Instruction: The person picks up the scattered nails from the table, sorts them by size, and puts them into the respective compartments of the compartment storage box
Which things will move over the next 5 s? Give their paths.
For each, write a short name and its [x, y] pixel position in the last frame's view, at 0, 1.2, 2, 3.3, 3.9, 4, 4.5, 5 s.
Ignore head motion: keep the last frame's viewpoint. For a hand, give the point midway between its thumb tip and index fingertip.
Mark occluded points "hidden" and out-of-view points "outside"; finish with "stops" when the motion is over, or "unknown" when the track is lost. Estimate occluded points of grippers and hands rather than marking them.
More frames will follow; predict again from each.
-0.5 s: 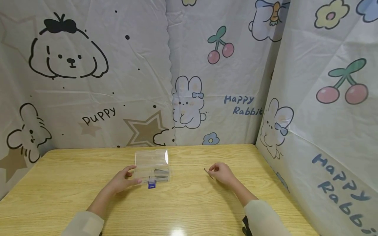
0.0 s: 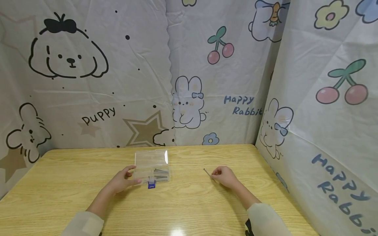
long metal nail: [209, 174] [208, 173] [204, 170] [187, 167] [174, 166] [172, 166] [163, 167] [159, 168]
right hand: [210, 174] [213, 175] [209, 172] [192, 169] [180, 167] [178, 167] [169, 168] [165, 168]

